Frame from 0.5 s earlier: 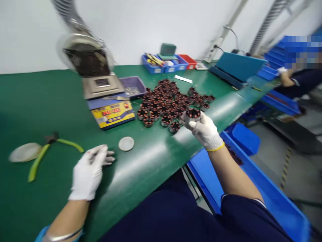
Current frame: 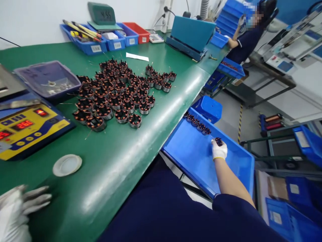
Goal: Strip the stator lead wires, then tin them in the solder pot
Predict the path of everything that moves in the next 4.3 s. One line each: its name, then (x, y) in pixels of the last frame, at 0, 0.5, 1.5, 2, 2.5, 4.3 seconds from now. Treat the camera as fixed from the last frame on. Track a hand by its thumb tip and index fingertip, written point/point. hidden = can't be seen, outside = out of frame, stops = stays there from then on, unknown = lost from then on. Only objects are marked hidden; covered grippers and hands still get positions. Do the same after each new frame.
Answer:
black stator with copper windings: (218, 142) (213, 137) hidden hidden hidden hidden
black stator with copper windings: (135, 121) (135, 121) (86, 182) (77, 181) (83, 211) (106, 185)
right hand: (211, 139)/(215, 140) (207, 135)/(222, 133) outside (17, 233)/(2, 239) outside outside

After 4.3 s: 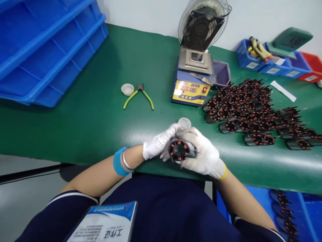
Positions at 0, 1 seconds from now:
black stator with copper windings: (179, 151) (188, 139)
left hand: (175, 119)/(184, 138) (188, 144)/(177, 147)
right hand: (177, 160)/(175, 135) (187, 140)/(194, 127)

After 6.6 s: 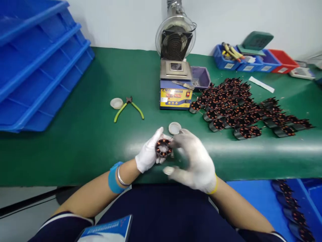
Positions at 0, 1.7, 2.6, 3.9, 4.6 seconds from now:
black stator with copper windings: (164, 148) (170, 142) (186, 145) (188, 121) (187, 54)

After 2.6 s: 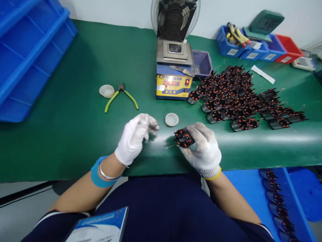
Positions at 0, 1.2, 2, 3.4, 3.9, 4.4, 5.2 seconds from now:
black stator with copper windings: (184, 138) (187, 112) (190, 31) hidden outside hidden hidden
black stator with copper windings: (214, 117) (214, 117) (214, 117) (214, 117) (214, 117) (214, 117) (165, 136)
left hand: (155, 119)/(157, 130) (153, 108)/(150, 114) (158, 112)/(157, 111) (159, 113)/(156, 111) unknown
right hand: (182, 141)/(185, 125) (187, 115)/(184, 105) outside/(201, 17) unknown

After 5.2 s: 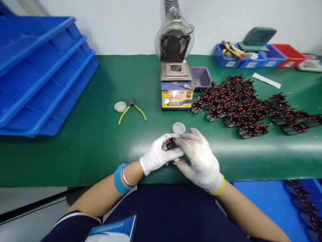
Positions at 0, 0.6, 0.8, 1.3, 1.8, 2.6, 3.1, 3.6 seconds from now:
black stator with copper windings: (171, 145) (166, 137) (167, 154) (167, 148) (167, 138) (185, 146) (185, 148) (187, 147)
left hand: (182, 147)/(178, 136) (144, 118)/(162, 128) (157, 120)/(162, 141) (160, 129)/(169, 137) (167, 141)/(172, 135) (174, 149)/(175, 145) (174, 138)/(171, 144) (179, 144)/(172, 154)
right hand: (178, 155)/(175, 142) (176, 139)/(172, 140) (166, 144)/(166, 148) (168, 145)/(163, 146) (176, 141)/(172, 142) (183, 149)/(179, 134) (183, 150)/(178, 138) (186, 151)/(182, 137)

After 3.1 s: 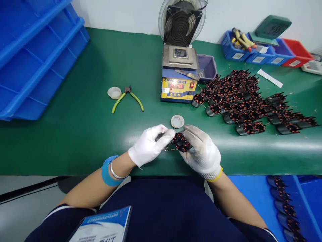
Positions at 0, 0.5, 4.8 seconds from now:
left hand: (174, 132)/(170, 137) (179, 139)/(170, 149) (170, 113)/(163, 113)
right hand: (181, 145)/(178, 132) (184, 146)/(182, 132) (270, 196)/(310, 205)

